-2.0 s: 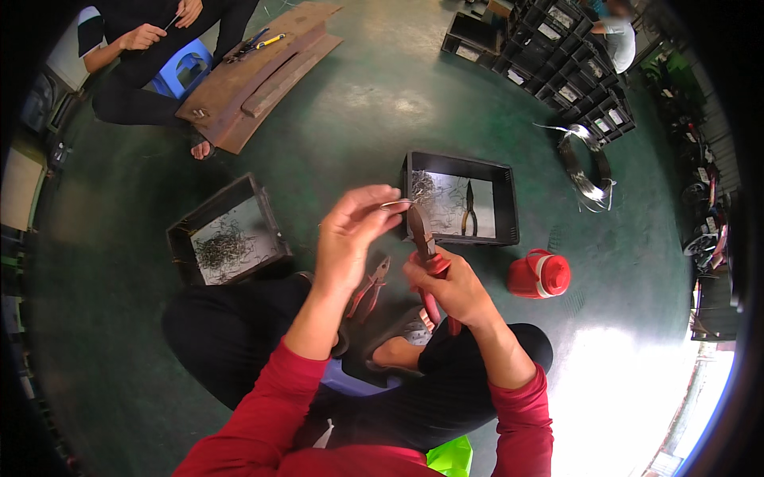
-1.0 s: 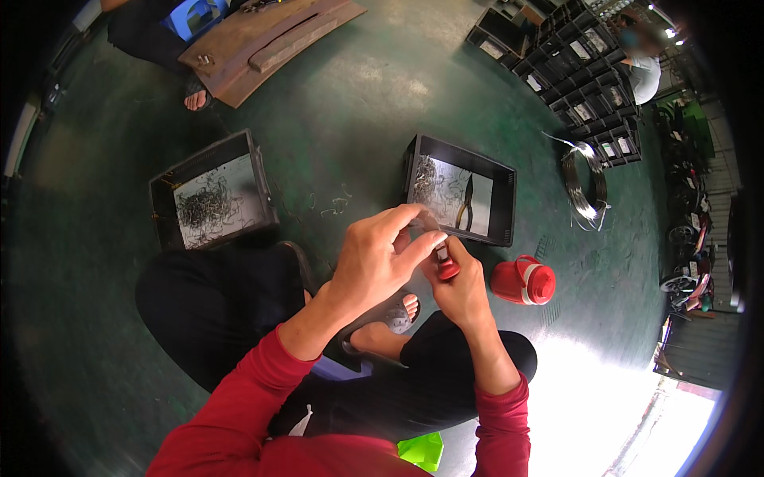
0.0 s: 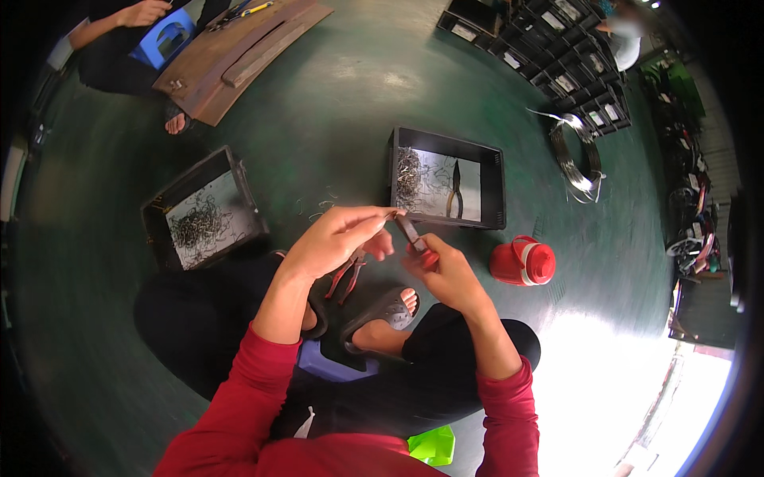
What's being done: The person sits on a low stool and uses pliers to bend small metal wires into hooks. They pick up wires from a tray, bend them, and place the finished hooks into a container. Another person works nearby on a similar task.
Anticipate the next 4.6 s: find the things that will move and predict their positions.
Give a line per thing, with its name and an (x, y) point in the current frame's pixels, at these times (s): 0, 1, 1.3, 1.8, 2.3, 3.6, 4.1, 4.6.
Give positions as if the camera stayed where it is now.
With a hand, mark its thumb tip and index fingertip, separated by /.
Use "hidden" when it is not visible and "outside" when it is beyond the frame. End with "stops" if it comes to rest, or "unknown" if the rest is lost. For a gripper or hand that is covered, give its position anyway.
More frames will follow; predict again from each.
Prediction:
large red-handled pliers: (421, 249) (477, 260) (473, 261) (465, 253) (436, 241) (398, 265) stops
left hand: (381, 218)/(399, 214) (313, 193)/(313, 189) (286, 209)/(284, 208) (321, 186)/(317, 187) (357, 190)/(357, 189) (353, 205)/(353, 199) stops
right hand: (408, 263)/(416, 250) (476, 268)/(481, 255) (474, 270)/(478, 254) (464, 261)/(471, 245) (422, 254)/(422, 246) (374, 282)/(367, 279) (376, 278)/(372, 279) (376, 280)/(376, 280)

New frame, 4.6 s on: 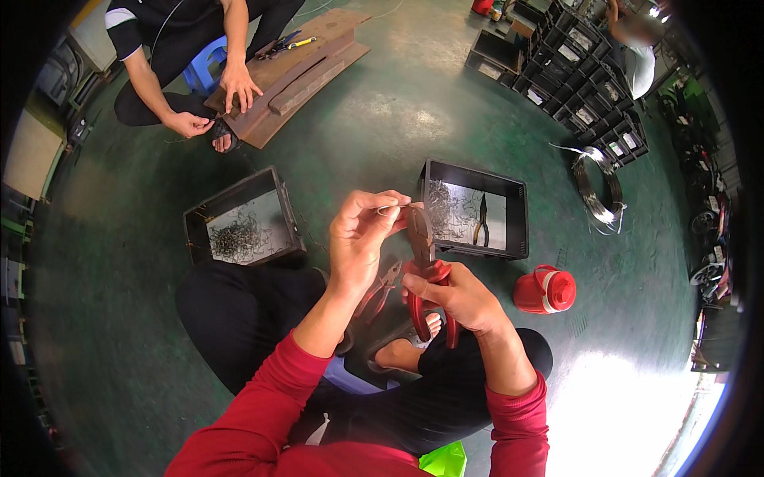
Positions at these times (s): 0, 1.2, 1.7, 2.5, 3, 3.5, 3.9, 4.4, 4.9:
large red-handled pliers: (427, 270) (452, 269) (455, 272) (459, 272) (448, 265) (429, 267) (409, 264) (408, 262) (477, 242)
small metal wire hook: (395, 207) (414, 213) hidden hidden (414, 235) (386, 206) (376, 202) (381, 206) (488, 178)
left hand: (392, 209)/(392, 204) (386, 212)/(396, 184) (438, 255)/(426, 232) (441, 252)/(431, 234) (407, 228)/(416, 226) (389, 203)/(390, 195) (378, 200)/(377, 194) (385, 205)/(386, 200) (385, 254)/(368, 236)
right hand: (405, 281)/(404, 285) (425, 276)/(437, 276) (431, 275)/(445, 272) (436, 271)/(452, 266) (430, 276)/(446, 272) (411, 277)/(407, 277) (388, 272)/(385, 278) (387, 273)/(386, 278) (466, 226)/(454, 241)

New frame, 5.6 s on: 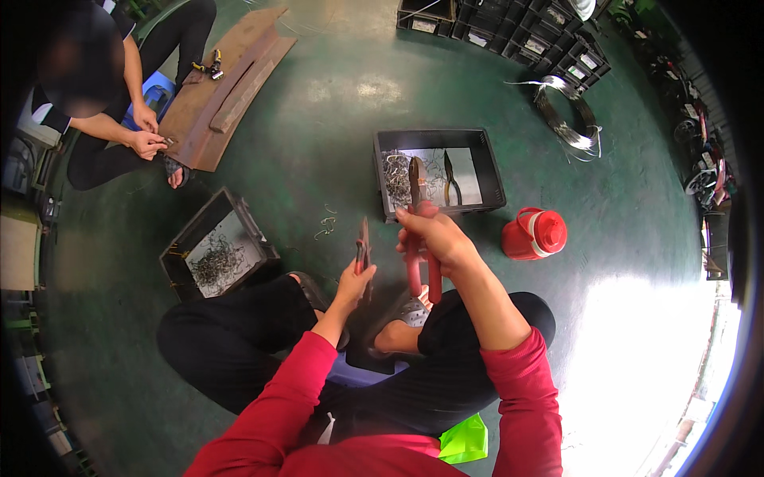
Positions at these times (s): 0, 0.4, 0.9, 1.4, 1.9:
large red-handled pliers: (420, 218) (420, 212) (409, 213) (401, 222) (398, 220)
worn red-and-black pliers: (363, 253) (324, 203) (290, 219) (338, 227) (342, 226)
small metal wire hook: (403, 156) (393, 154) (380, 152) (370, 170) (369, 167)
left hand: (372, 266)/(371, 261) (350, 240)/(346, 204) (319, 240)/(315, 202) (355, 247)/(348, 221) (357, 251)/(348, 217)
right hand: (398, 208)/(400, 231) (395, 205)/(397, 222) (382, 210)/(387, 226) (377, 223)/(390, 242) (373, 220)/(389, 242)

